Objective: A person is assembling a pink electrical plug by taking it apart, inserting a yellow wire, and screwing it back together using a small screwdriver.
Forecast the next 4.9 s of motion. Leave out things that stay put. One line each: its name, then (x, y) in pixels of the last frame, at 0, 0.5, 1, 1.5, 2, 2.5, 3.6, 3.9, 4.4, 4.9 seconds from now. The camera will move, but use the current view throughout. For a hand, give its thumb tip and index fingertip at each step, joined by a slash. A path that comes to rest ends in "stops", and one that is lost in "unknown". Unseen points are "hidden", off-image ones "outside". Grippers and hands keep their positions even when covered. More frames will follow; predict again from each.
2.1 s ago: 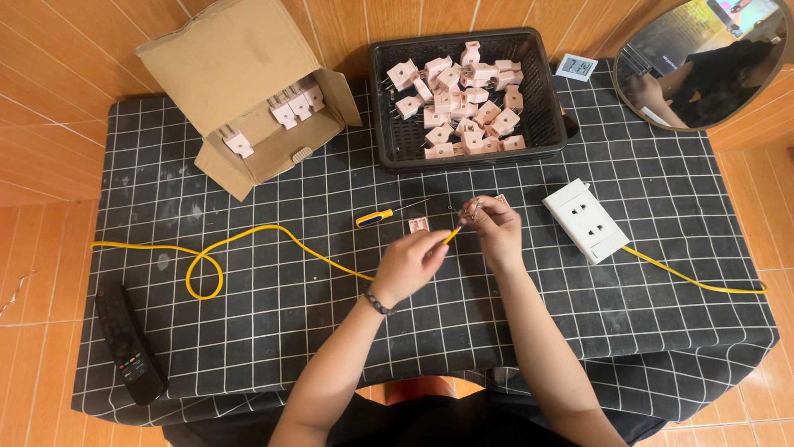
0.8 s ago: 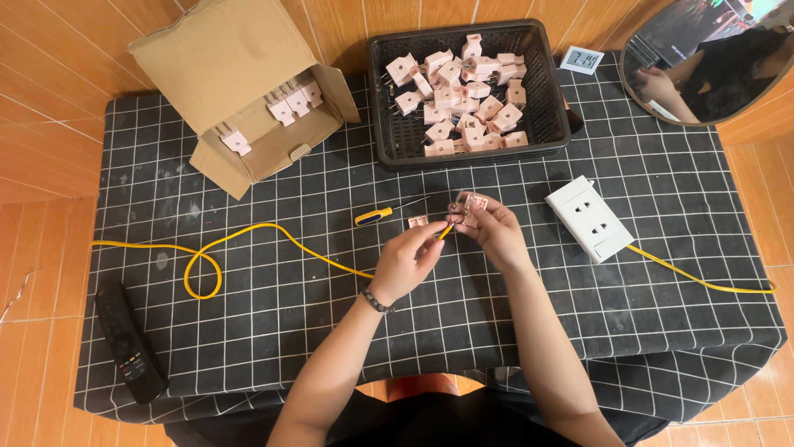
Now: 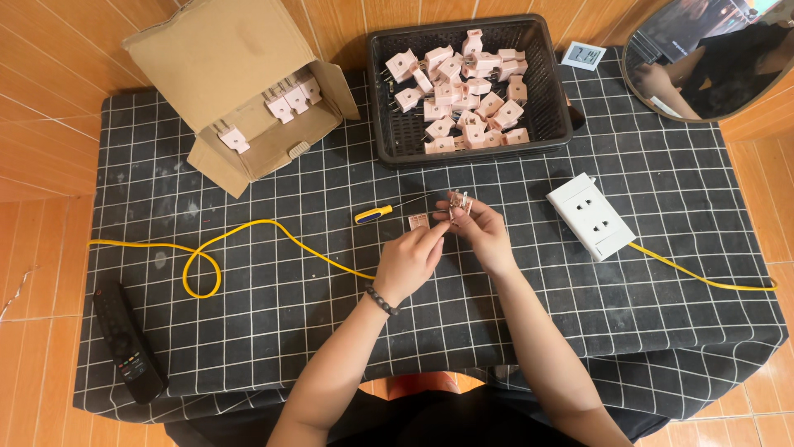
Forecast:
pink plug base half: (459, 205) (459, 209) (463, 211) (457, 215) (429, 241) stops
left hand: (438, 239)/(449, 225) (442, 241)/(452, 227) (447, 246)/(458, 228) (428, 236)/(436, 230) (423, 227)/(428, 219) (423, 226)/(424, 222) (422, 229)/(420, 224) (423, 228)/(424, 223) stops
right hand: (456, 210)/(448, 192) (456, 206)/(446, 199) (472, 198)/(453, 192) (468, 203)/(449, 201) (431, 227)/(416, 241) (429, 226)/(418, 242) (419, 237)/(413, 249) (425, 231)/(411, 240) (423, 231)/(409, 238) (419, 243)/(413, 246)

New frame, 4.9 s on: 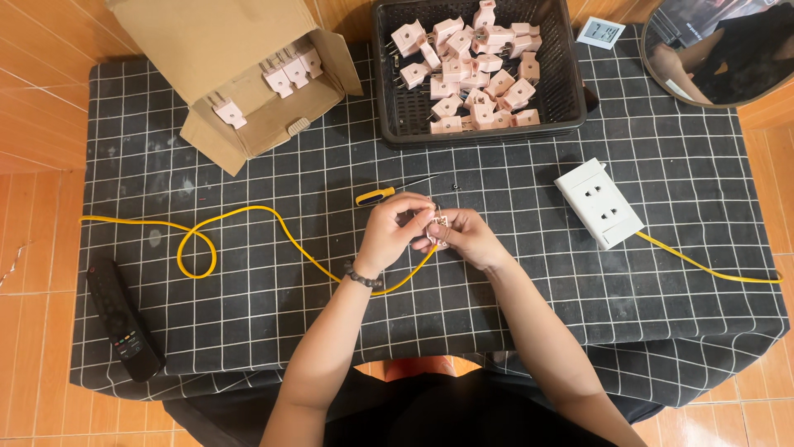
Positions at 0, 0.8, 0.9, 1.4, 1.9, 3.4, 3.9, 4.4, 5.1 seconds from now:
pink plug base half: (437, 230) (438, 230) (438, 230) (437, 234) (437, 242) (457, 206) (467, 202) (462, 202) (449, 209)
pink plug cover half: (424, 204) (424, 204) (424, 204) (424, 204) (424, 204) hidden (428, 213) (421, 198) (446, 207)
left hand: (432, 212)/(434, 207) (432, 215)/(434, 210) (431, 216)/(435, 211) (435, 218)/(437, 214) (431, 224)/(435, 223) (446, 220)/(448, 188) (432, 223)/(435, 198) (430, 214)/(419, 181) (445, 220)/(448, 200)
right hand: (424, 226)/(417, 229) (422, 229)/(416, 230) (423, 231)/(418, 232) (428, 229)/(422, 236) (432, 237)/(418, 244) (446, 199)/(433, 195) (469, 192)/(453, 192) (460, 190)/(446, 192) (438, 202)/(430, 208)

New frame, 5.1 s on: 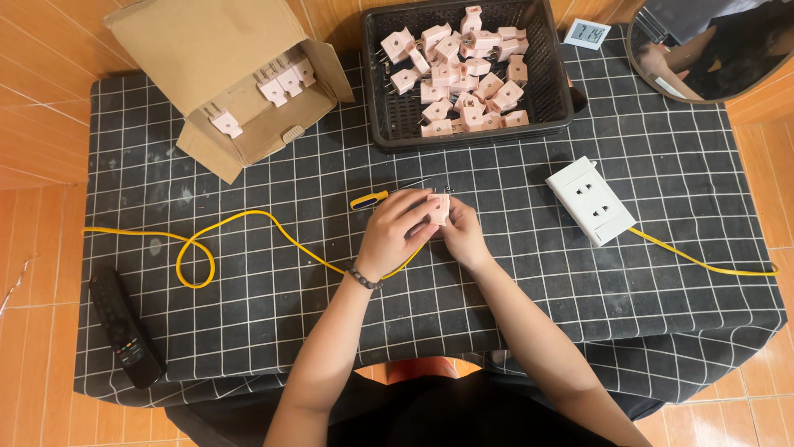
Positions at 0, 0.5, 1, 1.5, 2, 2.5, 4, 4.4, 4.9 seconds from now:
left hand: (437, 222)/(439, 202) (430, 220)/(439, 200) (432, 228)/(443, 207) (437, 219)/(436, 197) (431, 212)/(430, 207) (329, 206)/(331, 203) (155, 347)/(119, 341) (157, 348)/(121, 342) (150, 350)/(118, 341)
right hand: (431, 205)/(423, 211) (434, 217)/(424, 206) (427, 215)/(428, 200) (416, 224)/(418, 213) (416, 233)/(420, 220) (412, 231)/(412, 223) (415, 220)/(413, 212) stops

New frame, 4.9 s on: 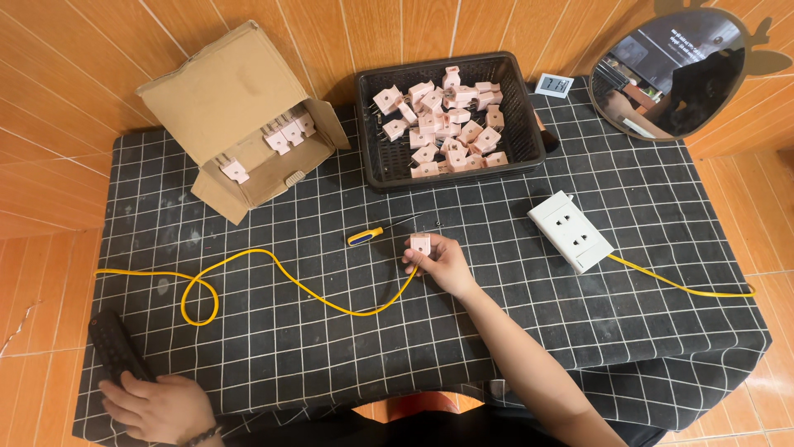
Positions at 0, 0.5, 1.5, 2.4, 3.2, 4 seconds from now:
pink plug base half: (421, 245) (421, 246) (420, 245) (424, 274) (421, 280) (446, 230)
pink plug cover half: (421, 243) (421, 245) (420, 245) (423, 274) (419, 280) (447, 229)
small metal screw: (439, 223) (439, 223) (439, 223) (439, 223) (436, 223) (412, 229)
left hand: (155, 385)/(125, 376) (154, 384)/(129, 367) (150, 382)/(119, 365) (396, 255)/(400, 245) (430, 234)/(427, 232) (412, 228)/(410, 225)
right hand: (407, 253)/(405, 245) (407, 254)/(405, 245) (407, 253)/(406, 245) (411, 296)/(415, 281) (410, 304)/(413, 291) (432, 232)/(434, 229)

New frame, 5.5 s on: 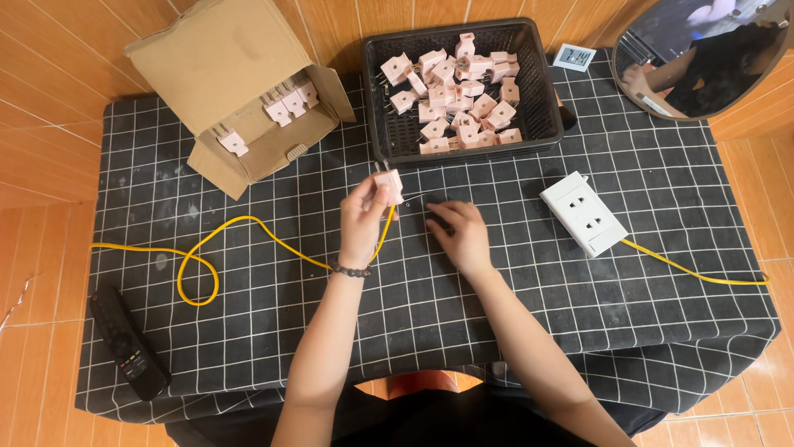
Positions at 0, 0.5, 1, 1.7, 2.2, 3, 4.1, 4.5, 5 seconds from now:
yellow wire: (253, 217) (250, 221) (250, 221) (264, 228) (268, 228) (265, 227) (265, 227) (272, 234) (269, 220)
pink plug base half: (390, 187) (404, 193) (414, 199) (434, 218) (439, 219) (436, 215) (433, 207) (435, 206) (448, 198)
pink plug cover half: (387, 186) (401, 192) (411, 198) (431, 217) (436, 218) (434, 214) (432, 206) (434, 205) (447, 196)
left hand: (388, 187)/(388, 172) (402, 193)/(400, 175) (415, 196)/(414, 180) (432, 213)/(435, 199) (437, 216)/(439, 198) (436, 213)/(437, 197) (432, 210)/(434, 194) (289, 231)/(282, 211) (166, 361)/(120, 356)
right hand: (429, 220)/(429, 205) (405, 215)/(415, 214) (425, 197)/(419, 197) (443, 207)/(435, 209) (440, 209)/(432, 212) (449, 206)/(434, 203) (430, 215)/(429, 206) (431, 208)/(431, 201) (449, 199)/(438, 189)

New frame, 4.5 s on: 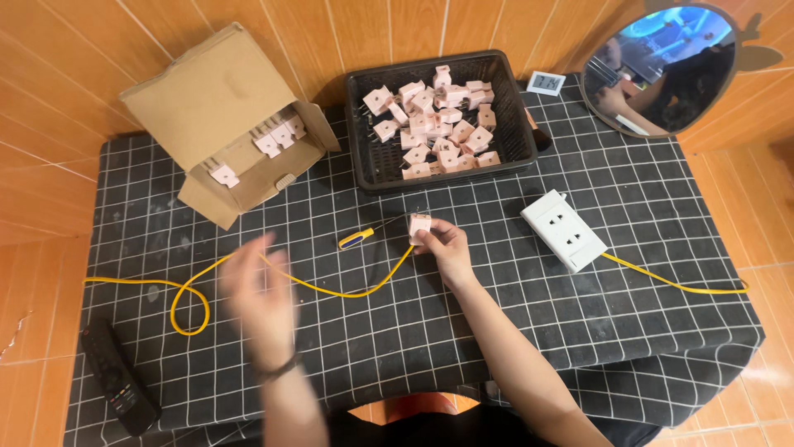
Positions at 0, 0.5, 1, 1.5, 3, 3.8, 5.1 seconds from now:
pink plug base half: (421, 227) (433, 219) (433, 213) (434, 214) (425, 217) (423, 220) (421, 224)
pink plug cover half: (419, 226) (432, 218) (433, 212) (434, 213) (424, 217) (421, 220) (417, 224)
small yellow screwdriver: (357, 237) (357, 237) (357, 237) (357, 237) (376, 273) (375, 273) (375, 267)
left hand: (277, 255)/(270, 236) (158, 388)/(111, 383) (154, 381)/(115, 372) (244, 305)/(227, 293) (387, 273)/(381, 260) (387, 272)/(378, 260) (372, 267)/(370, 246)
right hand: (416, 229)/(417, 222) (433, 220)/(423, 211) (427, 221)/(426, 211) (429, 222)/(429, 218) (418, 228)/(427, 221) (414, 232)/(430, 226) (411, 235)/(425, 228)

